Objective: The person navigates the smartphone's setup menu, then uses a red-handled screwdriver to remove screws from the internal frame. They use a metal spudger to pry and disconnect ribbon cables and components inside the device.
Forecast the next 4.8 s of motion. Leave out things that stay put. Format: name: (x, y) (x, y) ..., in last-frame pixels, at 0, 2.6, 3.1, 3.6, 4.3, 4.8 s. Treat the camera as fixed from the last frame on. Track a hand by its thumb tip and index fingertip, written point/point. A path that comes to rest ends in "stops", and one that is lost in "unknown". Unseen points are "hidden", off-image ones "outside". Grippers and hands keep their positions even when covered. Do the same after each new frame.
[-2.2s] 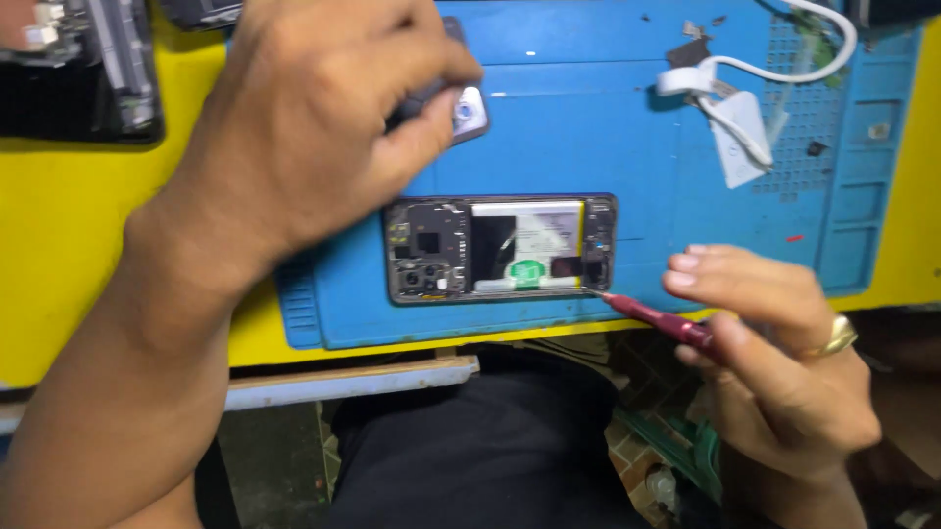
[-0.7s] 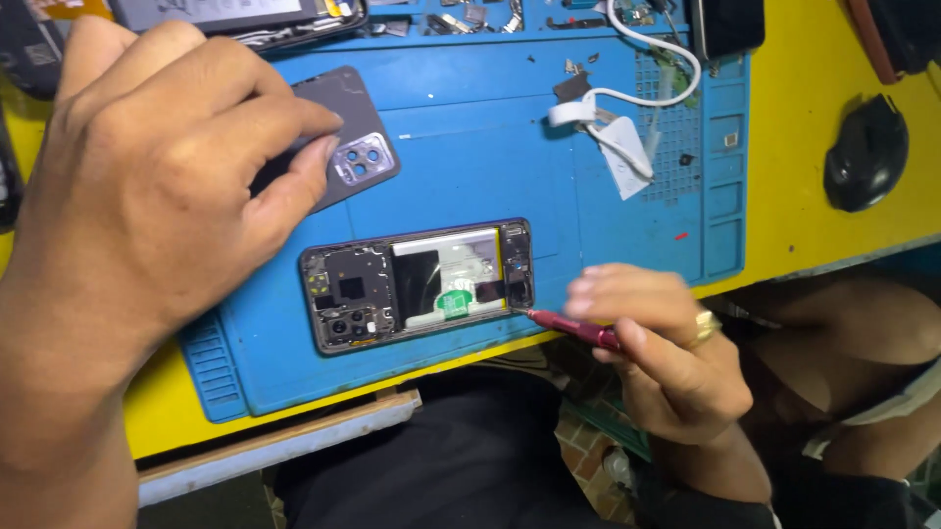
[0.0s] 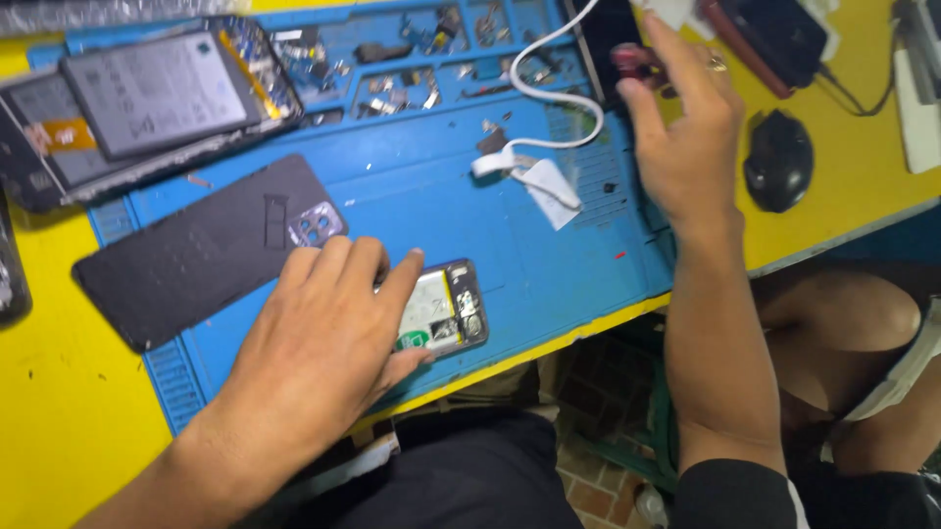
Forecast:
opened smartphone with exposed battery: (404, 317) hidden hidden hidden (425, 317) (425, 317)
metal spudger with blade tip: hidden hidden hidden hidden (326, 263) (275, 335)
right hand: (629, 83)/(650, 20) outside outside outside outside outside

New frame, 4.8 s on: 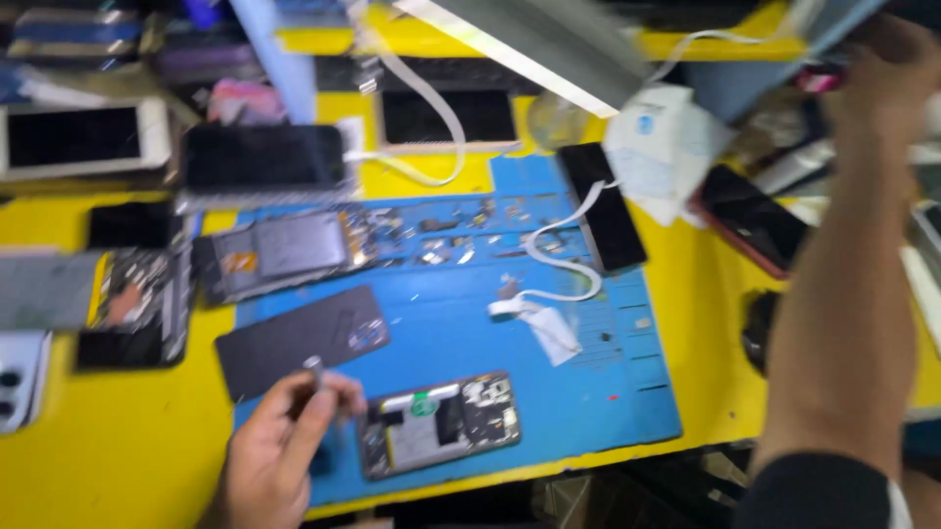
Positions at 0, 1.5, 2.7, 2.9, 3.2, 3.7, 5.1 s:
opened smartphone with exposed battery: (438, 423) (464, 406) (463, 400) (459, 398) (462, 393) (445, 385) (451, 384)
metal spudger with blade tip: (326, 403) (632, 420) (548, 401) (523, 432) (516, 459) (493, 409) (482, 447)
left hand: (325, 383)/(339, 381) (375, 469)/(372, 387) (464, 431)/(438, 327) (477, 421)/(433, 315) (490, 415)/(437, 314) (389, 449)/(368, 459) (411, 466)/(412, 420)
right hand: (838, 44)/(847, 29) (650, 438)/(649, 424) (547, 411)/(543, 394) (526, 448)/(516, 431) (515, 472)/(508, 459) (492, 418)/(489, 403) (443, 468)/(438, 452)

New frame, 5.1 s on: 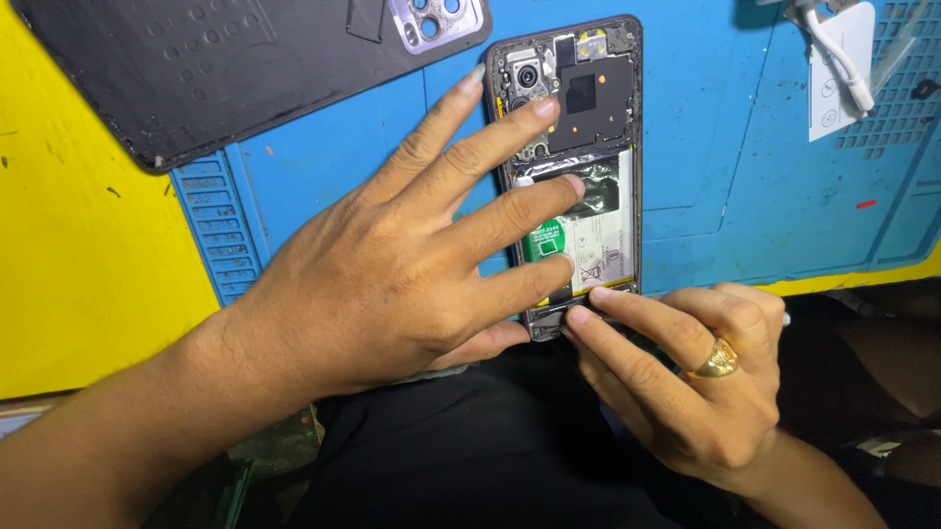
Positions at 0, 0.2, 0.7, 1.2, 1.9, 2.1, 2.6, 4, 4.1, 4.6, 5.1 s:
metal spudger with blade tip: (669, 314) (670, 313) (671, 314) (672, 315) (677, 305) (674, 299) (683, 293) (680, 285) (678, 292) (677, 284) (678, 276)
left hand: (526, 323)/(551, 266) (523, 327)/(550, 265) (526, 322)/(556, 265) (517, 325)/(555, 265) (516, 336)/(557, 258) (512, 337)/(556, 258) (540, 330)/(561, 250) (525, 346)/(594, 219) (526, 342)/(592, 216) (523, 337)/(603, 210) (506, 296)/(603, 186)
right hand: (580, 331)/(579, 312) (578, 326)/(578, 312) (579, 328)/(579, 308) (580, 328)/(580, 306) (581, 317)/(577, 298) (579, 313)/(576, 293) (593, 319)/(589, 291) (586, 304)/(578, 278) (584, 310)/(576, 281) (580, 294)/(576, 271) (581, 294)/(576, 269)

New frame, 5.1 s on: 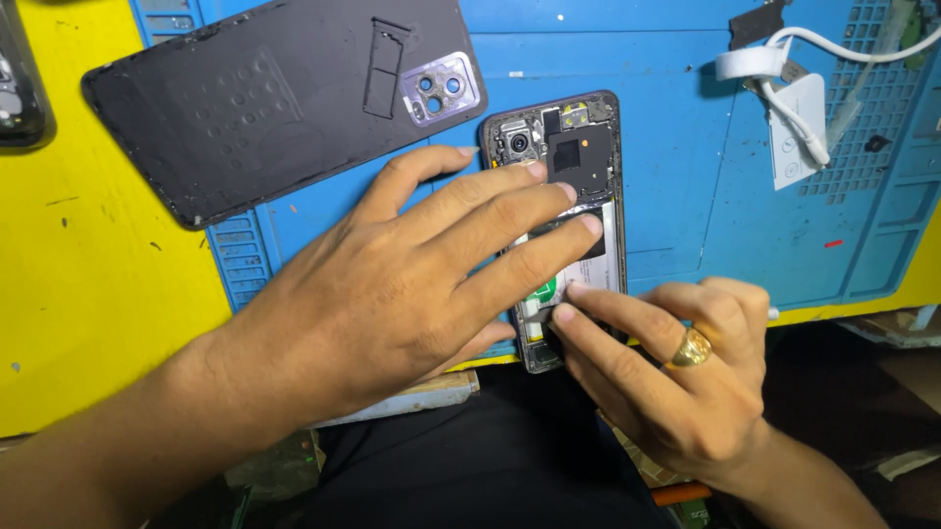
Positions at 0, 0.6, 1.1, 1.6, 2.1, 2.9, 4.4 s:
metal spudger with blade tip: (653, 313) (651, 301) (653, 300) (651, 293) (649, 284) (652, 279) (652, 266)
left hand: (501, 329)/(582, 236) (511, 320)/(523, 227) (506, 318)/(524, 229) (509, 319)/(526, 229) (508, 320)/(524, 229) (507, 320)/(527, 240) (508, 318)/(524, 229)
right hand: (567, 328)/(563, 306) (566, 313)/(562, 296) (567, 313)/(563, 294) (567, 309)/(562, 289) (566, 301)/(561, 282) (566, 297)/(561, 278) (566, 288)/(562, 268)

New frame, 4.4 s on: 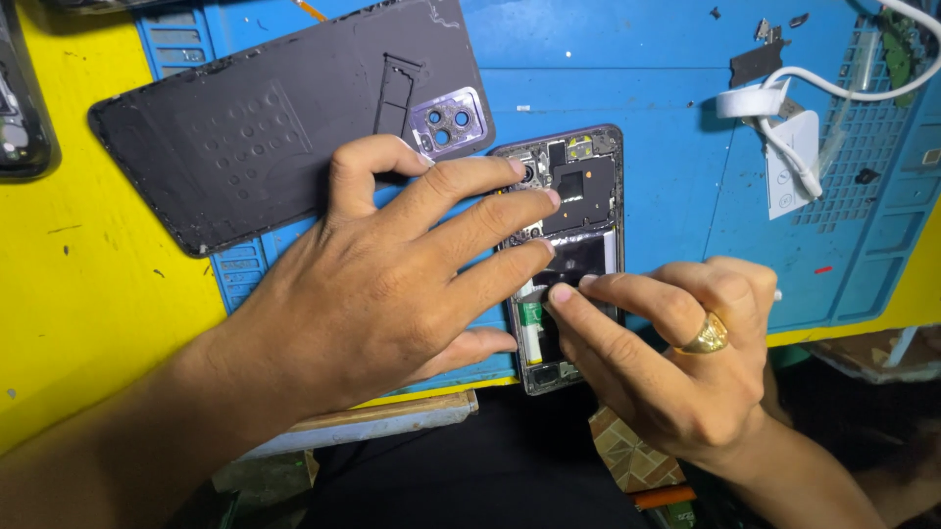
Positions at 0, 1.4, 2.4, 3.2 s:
left hand: (506, 340)/(524, 257) (509, 346)/(562, 216) (500, 342)/(558, 208) (500, 341)/(558, 207)
right hand: (564, 313)/(561, 295) (559, 300)/(553, 283) (553, 294)/(551, 277) (553, 290)/(550, 272)

